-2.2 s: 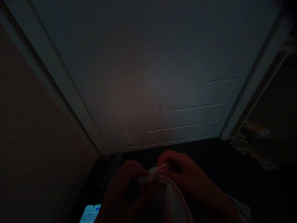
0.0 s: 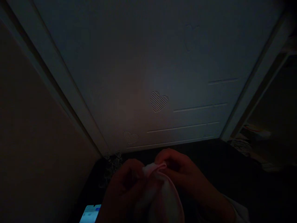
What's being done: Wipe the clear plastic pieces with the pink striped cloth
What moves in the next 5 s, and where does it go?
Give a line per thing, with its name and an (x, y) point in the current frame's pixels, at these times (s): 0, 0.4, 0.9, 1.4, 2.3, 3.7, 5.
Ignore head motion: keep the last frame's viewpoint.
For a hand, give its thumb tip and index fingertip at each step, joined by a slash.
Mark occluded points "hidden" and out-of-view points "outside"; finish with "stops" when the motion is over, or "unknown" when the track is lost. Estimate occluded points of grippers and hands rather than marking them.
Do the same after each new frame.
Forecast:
pink and white striped cloth: (160, 192) (157, 193) (154, 187) (154, 183) (159, 181) (158, 174) (166, 160)
left hand: (150, 178)/(142, 182) (144, 170)/(142, 173) (139, 167)/(136, 168) (146, 167)/(140, 171) (167, 192)/(148, 171) (148, 176)/(143, 162) (128, 169)/(125, 160)
right hand: (154, 168)/(156, 168) (159, 171)/(156, 179) (158, 180)/(152, 162) (156, 175)/(151, 156) (160, 174)/(154, 156) (165, 157)/(159, 151) (172, 146)/(171, 141)

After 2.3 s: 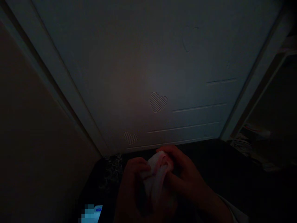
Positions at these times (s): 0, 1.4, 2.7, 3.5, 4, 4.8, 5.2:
pink and white striped cloth: (159, 181) (158, 175) (166, 160) (157, 155) (156, 164) (170, 193) (175, 186)
small clear plastic stemmed cup: hidden hidden (136, 158) (145, 161) (143, 167) (156, 173) (165, 169)
left hand: (167, 193)/(148, 172) (148, 177)/(143, 163) (128, 170)/(125, 161) (143, 170)/(140, 166) (138, 167)/(137, 160) (152, 179)/(154, 171) (158, 186)/(164, 184)
right hand: (160, 174)/(154, 156) (165, 157)/(159, 151) (172, 146)/(171, 141) (165, 162)/(152, 151) (164, 161)/(149, 162) (159, 156)/(156, 170) (162, 146)/(165, 164)

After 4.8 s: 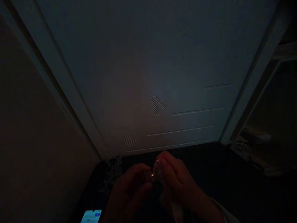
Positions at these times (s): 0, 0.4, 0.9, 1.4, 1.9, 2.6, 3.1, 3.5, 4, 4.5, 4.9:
pink and white striped cloth: (168, 195) (172, 188) (164, 184) (159, 184) (159, 183) (166, 196) (157, 190) (158, 189) (163, 186) (160, 186) (160, 178)
small clear plastic stemmed cup: (155, 175) (163, 172) (150, 177) (147, 180) (148, 177) (150, 178) (139, 176) (143, 173) (150, 174) (148, 175) (155, 176)
left hand: (151, 182)/(152, 174) (156, 189)/(162, 186) (139, 167)/(142, 176) (139, 164)/(139, 185) (138, 167)/(141, 186) (138, 172)/(140, 186) (125, 169)/(129, 183) (130, 168)/(130, 184) (140, 168)/(141, 188) (144, 169)/(142, 186) (153, 181)/(153, 187)
right hand: (157, 159)/(155, 173) (161, 150)/(163, 167) (157, 173)/(154, 184) (154, 176)/(152, 186) (154, 167)/(153, 179) (150, 160)/(151, 176) (152, 173)/(142, 168) (146, 179)/(141, 173) (155, 156)/(150, 170) (150, 164)/(150, 172) (159, 151)/(151, 160)

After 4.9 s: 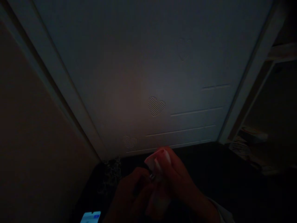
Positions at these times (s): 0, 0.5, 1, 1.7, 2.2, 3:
pink and white striped cloth: (159, 178) (154, 159) (158, 161) (167, 176) (168, 187) (171, 187)
small clear plastic stemmed cup: (154, 176) (148, 172) (151, 171) (155, 171) (148, 174) (149, 177)
left hand: (151, 181)/(152, 187) (151, 175)/(151, 169) (152, 177)/(153, 172) (154, 179)/(154, 173) (138, 176)/(140, 165) (135, 181)/(138, 167)
right hand: (158, 152)/(150, 160) (156, 161)/(153, 140) (152, 167)/(151, 148) (166, 147)/(155, 153) (159, 176)/(151, 165) (152, 177)/(155, 173)

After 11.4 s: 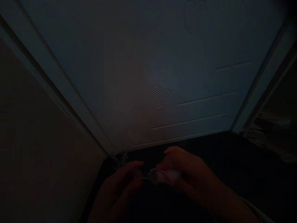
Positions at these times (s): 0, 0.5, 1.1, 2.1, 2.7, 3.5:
pink and white striped cloth: (169, 177) (170, 179) (161, 177) (163, 177) (161, 169) (169, 183)
small clear plastic stemmed cup: (149, 177) (149, 180) (144, 175) (147, 176) (149, 167) (148, 172)
left hand: (138, 177)/(140, 165) (141, 184)/(138, 165) (129, 171)/(132, 172) (134, 182)/(137, 168) (140, 166)/(141, 180) (137, 166)/(139, 178)
right hand: (163, 174)/(157, 175) (162, 174)/(158, 178) (156, 171)/(152, 175) (162, 174)/(154, 176) (162, 166)/(153, 166) (161, 172)/(154, 175)

